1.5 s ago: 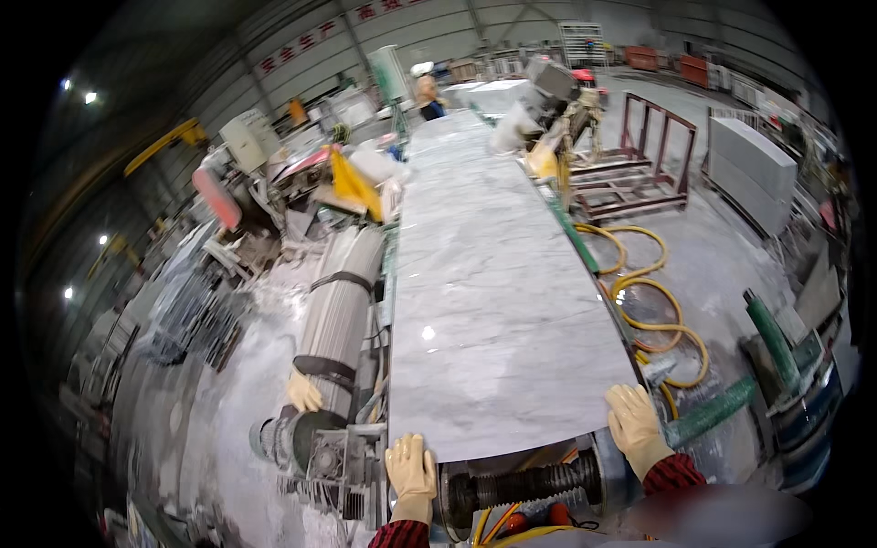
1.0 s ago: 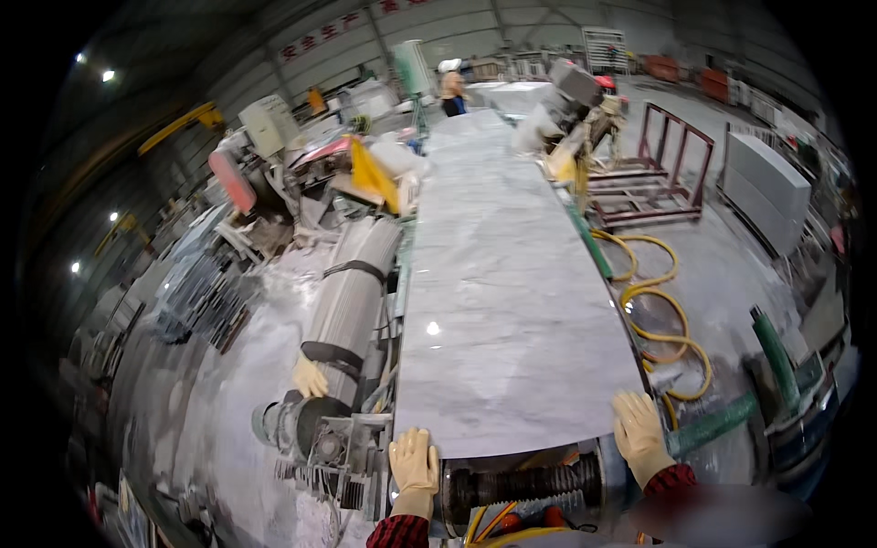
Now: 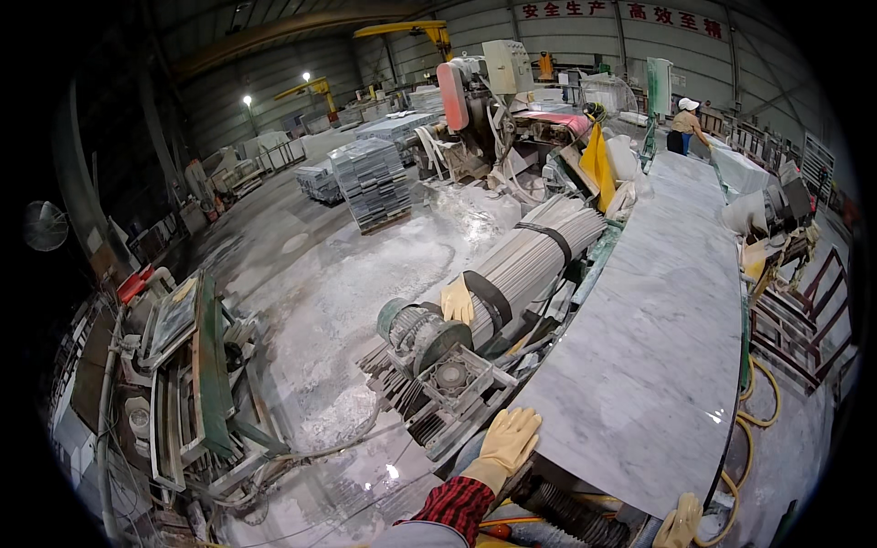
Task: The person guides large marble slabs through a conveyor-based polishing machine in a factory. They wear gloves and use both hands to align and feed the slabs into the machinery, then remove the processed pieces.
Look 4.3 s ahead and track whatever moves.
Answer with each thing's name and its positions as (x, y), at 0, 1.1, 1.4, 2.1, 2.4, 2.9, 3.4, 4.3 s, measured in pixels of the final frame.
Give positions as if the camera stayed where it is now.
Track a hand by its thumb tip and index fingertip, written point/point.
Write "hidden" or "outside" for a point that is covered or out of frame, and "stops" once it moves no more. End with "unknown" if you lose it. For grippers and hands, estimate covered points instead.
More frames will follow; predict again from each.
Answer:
white marble slab: (630, 427) (629, 434) (627, 435) (619, 436) (619, 440) (618, 442) stops
left hand: (535, 436)/(539, 417) (531, 440)/(534, 422) (529, 442)/(533, 423) (519, 446)/(525, 428) (515, 444)/(521, 427) (514, 447)/(519, 428) (511, 448)/(517, 430) (508, 453)/(514, 434)
right hand: (674, 508)/(685, 491) (674, 515)/(683, 502) (673, 516)/(683, 503) (664, 523)/(678, 507) (664, 524)/(676, 508) (664, 526)/(676, 511) (663, 528)/(674, 512) (661, 533)/(673, 518)

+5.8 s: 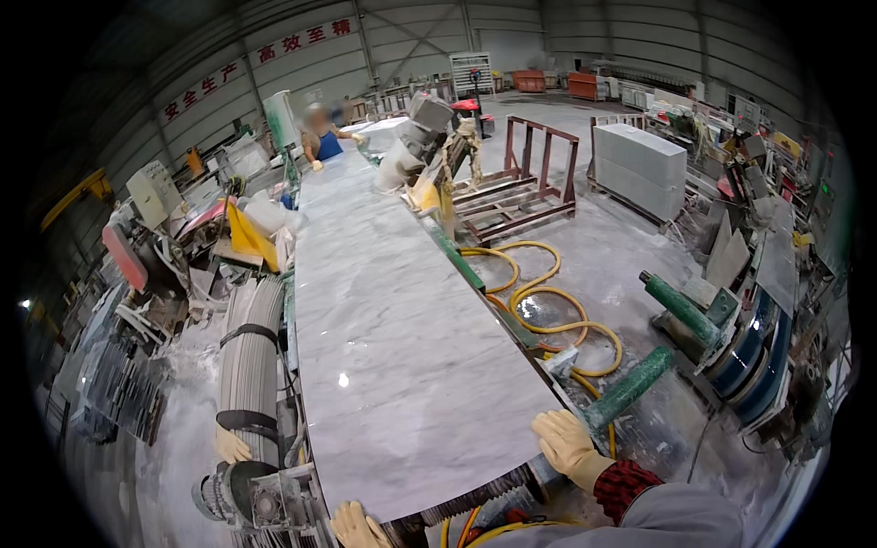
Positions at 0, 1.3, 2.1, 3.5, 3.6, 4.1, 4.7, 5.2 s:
white marble slab: (422, 436) (455, 439) (415, 468) (599, 444) (648, 415) (762, 383) (775, 356) (780, 335)
left hand: (370, 517)/(354, 502) (372, 522)/(354, 506) (376, 533)/(366, 516) (428, 449)/(416, 448) (474, 429)/(462, 439) (670, 394)/(660, 404) (697, 388)/(683, 394) (697, 391)/(688, 402)
right hand: (544, 439)/(538, 424) (518, 478)/(513, 469) (449, 474)/(445, 476) (529, 515)/(527, 515) (586, 481)/(577, 478) (740, 417)/(735, 419) (756, 417)/(752, 419) (732, 460)/(727, 458)

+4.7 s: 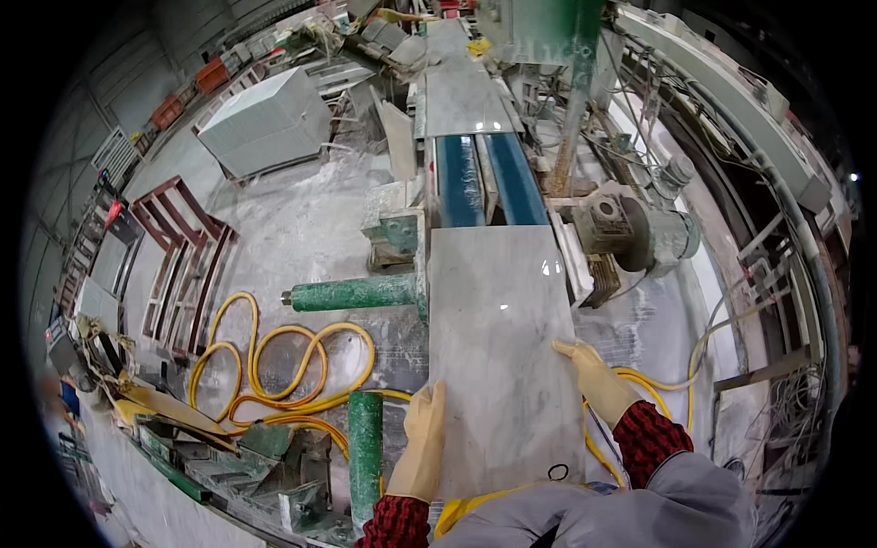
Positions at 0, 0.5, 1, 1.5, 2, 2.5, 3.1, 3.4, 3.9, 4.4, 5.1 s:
white marble slab: (503, 349) (495, 287) (494, 194) (492, 187) (485, 176) (486, 169) (463, 175) (463, 185) stops
white marble slab: (171, 518) (171, 518) (171, 518) (171, 518) (171, 518) (171, 518) (171, 518) (171, 518) (171, 518) (171, 518) outside
left hand: (437, 385)/(433, 388) (442, 383)/(449, 386) (431, 326)/(443, 335) (449, 317)/(470, 335) (447, 297)/(465, 317) (446, 292)/(464, 307) (452, 287)/(470, 306) (413, 406)/(439, 413) (504, 547)/(512, 539) outside outside
right hand: (554, 351)/(551, 342) (563, 407)/(557, 397) (551, 319)/(551, 308) (539, 317)/(522, 336) (539, 294)/(522, 314) (540, 284)/(523, 301) (542, 274)/(526, 294) (456, 319)/(458, 347) (430, 440)/(438, 451) (408, 539)/(421, 541) outside

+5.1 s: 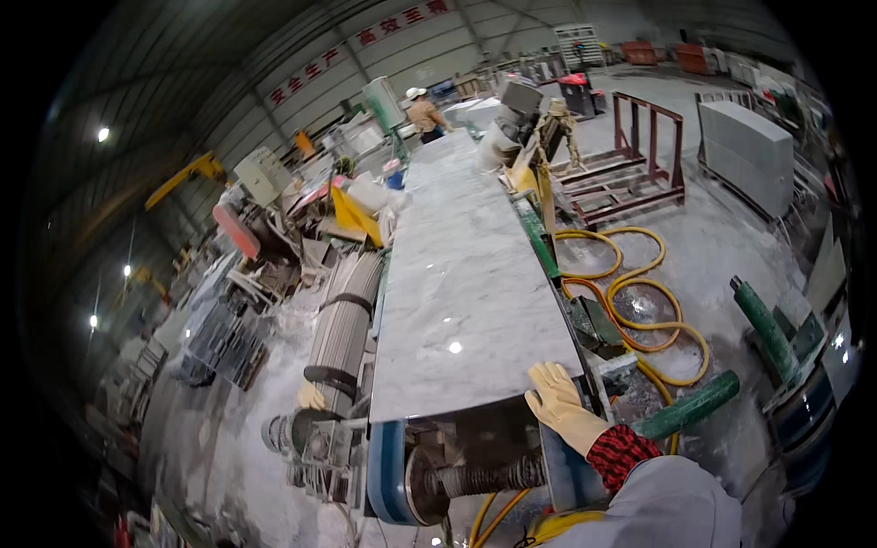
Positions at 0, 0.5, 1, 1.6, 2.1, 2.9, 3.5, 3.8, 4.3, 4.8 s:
white marble slab: (469, 356) (467, 351) (472, 350) (473, 350) (468, 359) (477, 360) (479, 361) (482, 364) (484, 366) (475, 371)
left hand: (436, 496)/(425, 487) (415, 438)/(399, 423) (416, 421)/(407, 400) (413, 417)/(407, 407) (414, 424)/(405, 410) (413, 427)/(404, 411) (414, 427)/(404, 411) (417, 424)/(408, 411) (417, 428)/(408, 414) (412, 433)/(404, 419)
right hand: (531, 393)/(534, 373) (537, 396)/(542, 375) (553, 394)/(556, 376) (558, 388)/(558, 376) (556, 392)/(555, 375) (559, 394)/(557, 377) (564, 395)/(560, 380) (571, 396)/(567, 379) (576, 393)/(576, 385) (566, 392)/(561, 374)

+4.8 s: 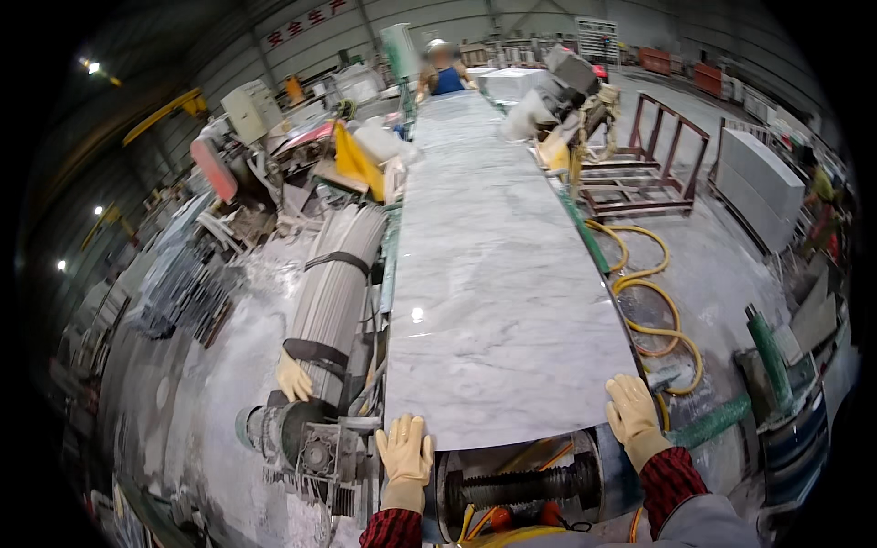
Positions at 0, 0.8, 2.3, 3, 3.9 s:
white marble slab: (502, 367) (505, 369) (505, 376) (501, 381) (502, 388)
left hand: (428, 438)/(419, 422) (427, 443)/(419, 423) (427, 450)/(416, 432) (425, 452)/(416, 434) (419, 457)/(416, 439)
right hand: (614, 403)/(613, 384) (612, 410)/(613, 390) (612, 418)/(614, 397) (615, 420)/(616, 401) (619, 423)/(618, 405)

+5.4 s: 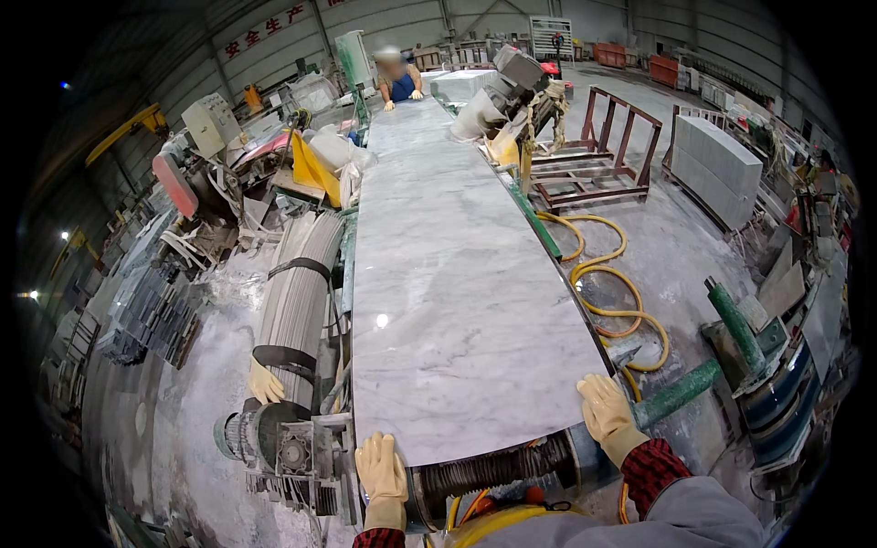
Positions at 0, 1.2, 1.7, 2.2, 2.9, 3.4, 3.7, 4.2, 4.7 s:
white marble slab: (463, 375) (468, 382) (469, 384) (468, 386) (469, 390) (471, 392) stops
left hand: (395, 455)/(389, 438) (396, 459)/(390, 442) (396, 463)/(389, 444) (396, 465)/(389, 446) (396, 469)/(389, 452) (395, 472)/(389, 454) stops
right hand: (588, 400)/(583, 386) (591, 404)/(585, 389) (590, 407)/(586, 393) (591, 410)/(586, 395) (592, 414)/(587, 399) (593, 416)/(588, 402) (593, 418)/(589, 402) (594, 421)/(591, 405) (593, 427)/(593, 409)

